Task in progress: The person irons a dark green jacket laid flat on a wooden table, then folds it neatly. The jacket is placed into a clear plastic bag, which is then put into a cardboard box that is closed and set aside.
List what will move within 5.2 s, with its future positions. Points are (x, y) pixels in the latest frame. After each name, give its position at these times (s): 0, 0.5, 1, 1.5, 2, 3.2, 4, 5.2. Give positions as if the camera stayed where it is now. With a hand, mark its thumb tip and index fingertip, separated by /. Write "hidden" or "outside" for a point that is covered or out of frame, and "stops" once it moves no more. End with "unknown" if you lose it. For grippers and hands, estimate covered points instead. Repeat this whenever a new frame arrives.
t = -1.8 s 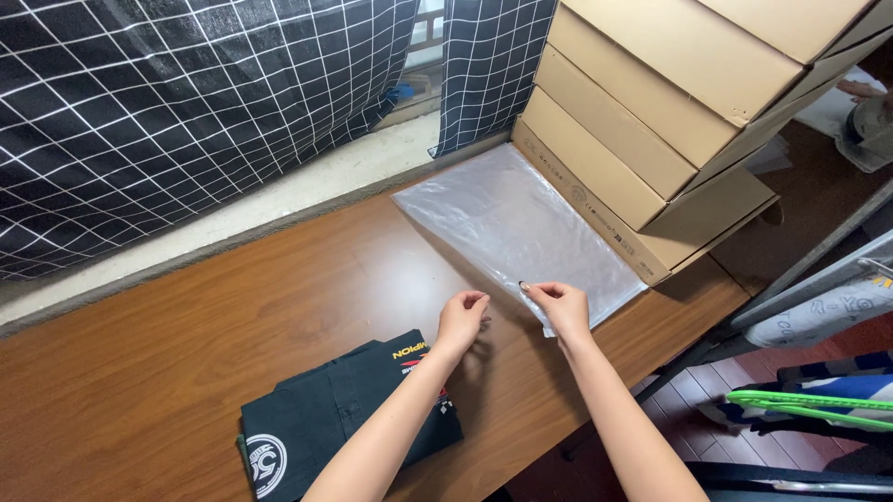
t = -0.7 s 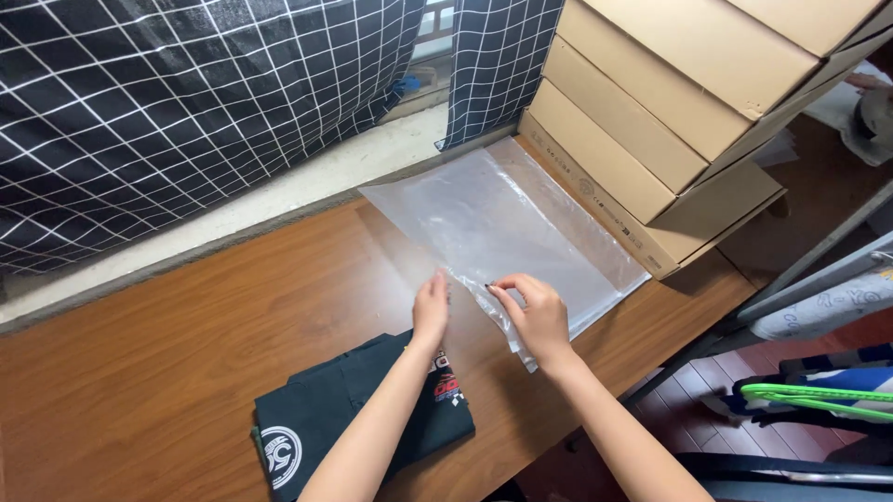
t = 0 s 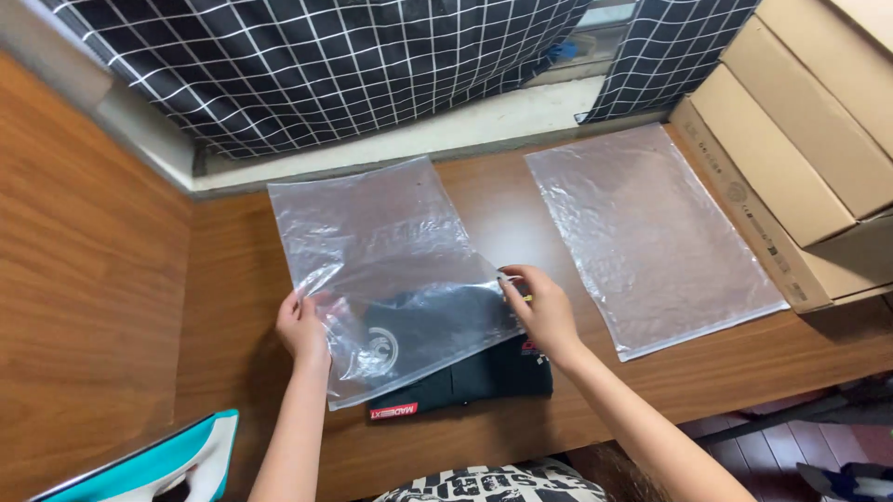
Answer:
clear plastic zip bag: (391, 272) (352, 275) (374, 281) (373, 286) (365, 283) (368, 273) (375, 268) (366, 275)
folded dark green jacket: (453, 349) (454, 347) (527, 334) (538, 338) (523, 338) (524, 343) (565, 364) (501, 378)
left hand: (314, 294)/(305, 282) (309, 305)/(288, 320) (342, 321)/(277, 311) (466, 365)/(458, 333) (443, 339)/(438, 338) (446, 330)/(440, 298) (459, 335)/(463, 289) (440, 356)/(472, 309)
right hand: (503, 286)/(503, 271) (498, 315)/(537, 299) (577, 327)/(589, 330) (608, 343)/(604, 358) (578, 325)/(590, 318) (542, 323)/(577, 304) (587, 340)/(597, 321) (482, 338)/(484, 303)

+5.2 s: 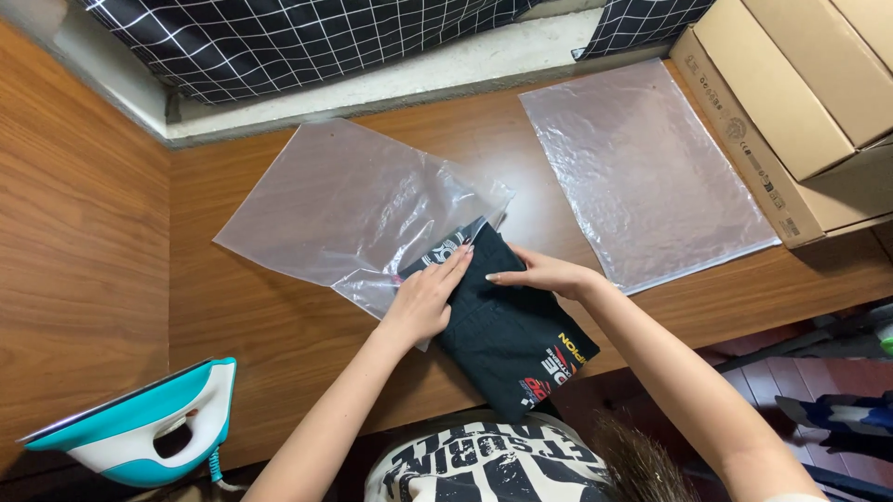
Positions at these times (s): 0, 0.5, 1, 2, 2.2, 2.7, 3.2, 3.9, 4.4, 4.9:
clear plastic zip bag: (360, 223) (350, 221) (343, 223) (386, 179) (380, 182) (365, 185) stops
folded dark green jacket: (500, 321) (500, 317) (513, 316) (502, 273) (487, 273) (467, 278) (455, 282) (430, 231) (426, 223) (406, 206)
left hand: (437, 303)/(469, 255) (440, 292)/(463, 246) (427, 281)/(438, 227) (399, 300)/(426, 255) (415, 299)/(439, 258) (422, 275)/(429, 243) (432, 248)/(443, 227) (425, 267)/(446, 246) (434, 261)/(449, 241) (424, 253)/(441, 231)
right hand: (481, 281)/(482, 249) (479, 269)/(463, 239) (493, 277)/(470, 251) (511, 226)/(507, 211) (494, 227)/(493, 214) (488, 243)/(509, 233) (464, 257)/(458, 245) (469, 217)/(467, 222) (485, 268)/(494, 256) (468, 217)/(472, 214)

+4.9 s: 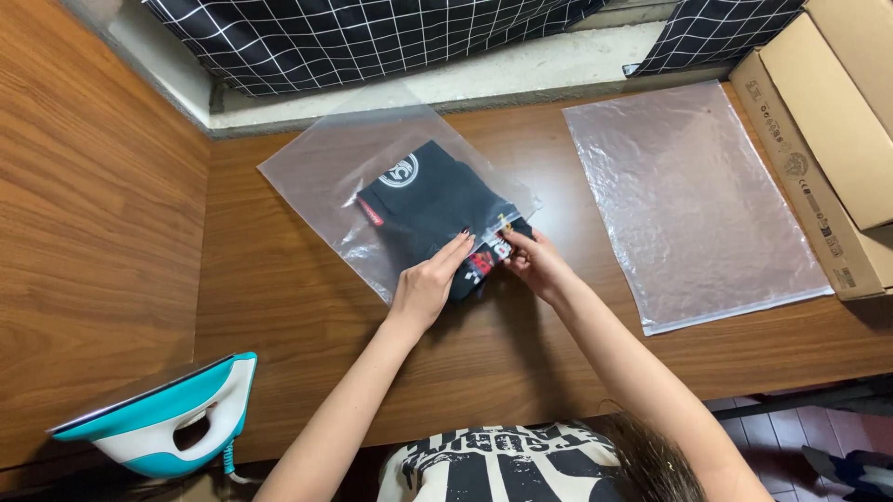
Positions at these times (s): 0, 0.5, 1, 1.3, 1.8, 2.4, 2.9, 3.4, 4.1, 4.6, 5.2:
clear plastic zip bag: (398, 188) (393, 189) (391, 192) (396, 208) (399, 210) (411, 217) (477, 257) (646, 258) (676, 275) (667, 284) (667, 284)
folded dark green jacket: (441, 219) (424, 210) (400, 195) (400, 195) (409, 196) (419, 205) (478, 247) (657, 250) (687, 272) (674, 274) (674, 274)
left hand: (453, 264)/(473, 243) (461, 267)/(479, 245) (484, 283)/(484, 252) (389, 227)/(383, 203) (348, 177)/(318, 156) (340, 148)/(316, 148) (381, 203)/(383, 210) (534, 177)/(536, 180) (579, 216)/(552, 201) (473, 294)/(453, 277) outside
right hand: (501, 231)/(505, 228) (468, 261)/(469, 255) (467, 227)/(466, 232) (520, 245)/(528, 253) (470, 227)/(500, 235) (507, 230)/(507, 237) (585, 233)/(581, 236) (803, 268)/(789, 281) (815, 291)/(832, 289) (778, 285)/(816, 269) (415, 461)/(407, 443)

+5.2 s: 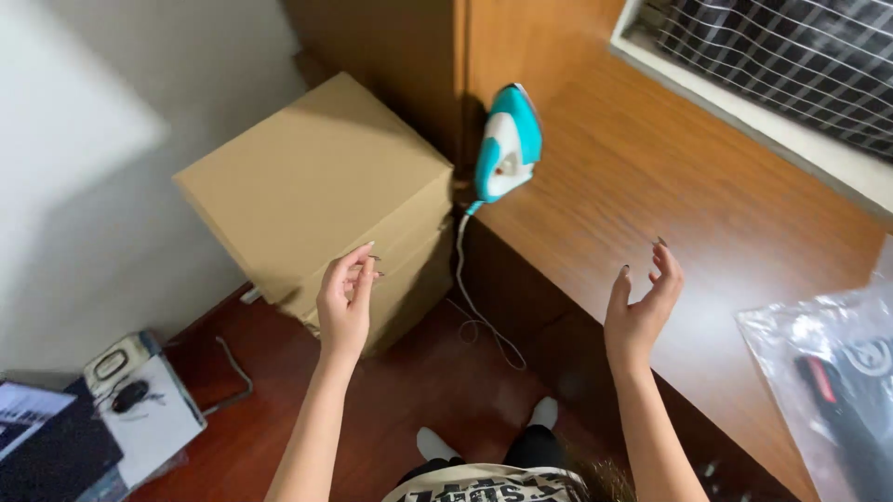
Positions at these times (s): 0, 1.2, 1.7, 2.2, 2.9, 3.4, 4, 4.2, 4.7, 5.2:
flat cardboard box with hinged lid: hidden (300, 197) (300, 197) (297, 194) (294, 187) (289, 182) (269, 169) (251, 157) (207, 112) (141, 5)
left hand: (369, 265)/(369, 248) (178, 153)/(178, 157) (228, 197)/(233, 218) (255, 206)/(266, 241) (256, 210)/(273, 230) (256, 192)/(264, 223) (249, 167)/(240, 203) (240, 153)/(221, 189) (184, 102)/(163, 134) outside
right hand: (628, 273)/(660, 247) (260, 54)/(262, 43) (261, 68)/(275, 67) (275, 94)/(288, 95) (267, 88)/(280, 94) (268, 80)/(281, 84) (285, 81)/(296, 84) (276, 71)/(287, 73) (278, 60)/(282, 61) outside

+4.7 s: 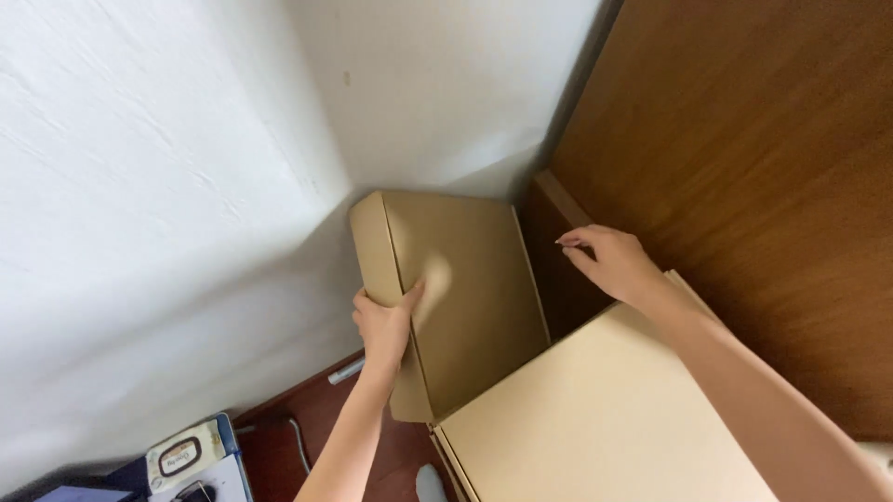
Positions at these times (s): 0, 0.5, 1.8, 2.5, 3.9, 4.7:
flat cardboard box with hinged lid: (453, 300) (492, 226) outside outside outside outside
left hand: (426, 280)/(368, 291) (449, 228)/(343, 203) outside outside outside outside
right hand: (571, 250)/(563, 240) (648, 228)/(663, 197) outside outside outside outside

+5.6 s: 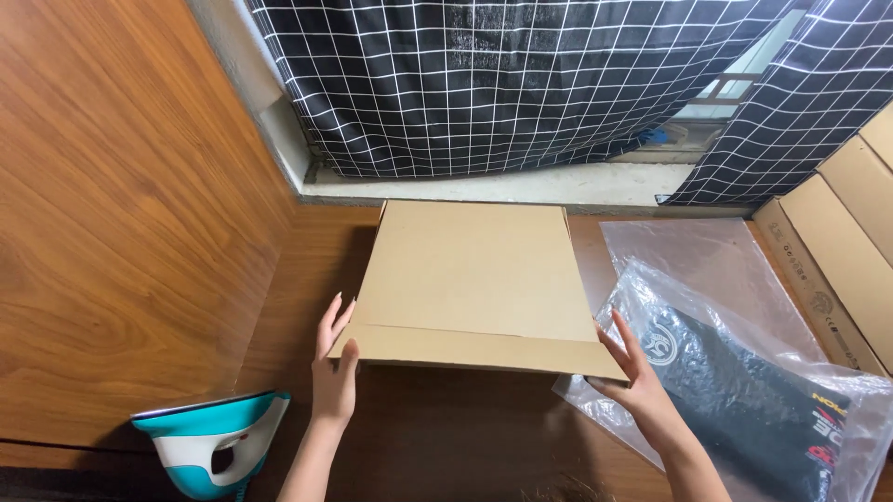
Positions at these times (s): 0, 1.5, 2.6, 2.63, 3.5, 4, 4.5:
clear plastic zip bag: (733, 393) (733, 393) (717, 399) (712, 402) (769, 396) (616, 303) (468, 310)
folded dark green jacket: (742, 402) (742, 402) (730, 395) (727, 399) (785, 392) (639, 292) (477, 299)
flat cardboard box with hinged lid: (477, 286) (474, 315) stops
left hand: (353, 342)/(340, 297) (391, 299)/(356, 287) (633, 340)/(608, 309) (634, 337)/(607, 308) (680, 282)/(675, 293) (487, 207)/(491, 214) (397, 263)/(401, 258)
right hand: (588, 378)/(614, 309) (588, 304)/(614, 274) (840, 473)/outside (839, 473)/outside outside (801, 317)/(791, 318) (559, 296)/(560, 299)

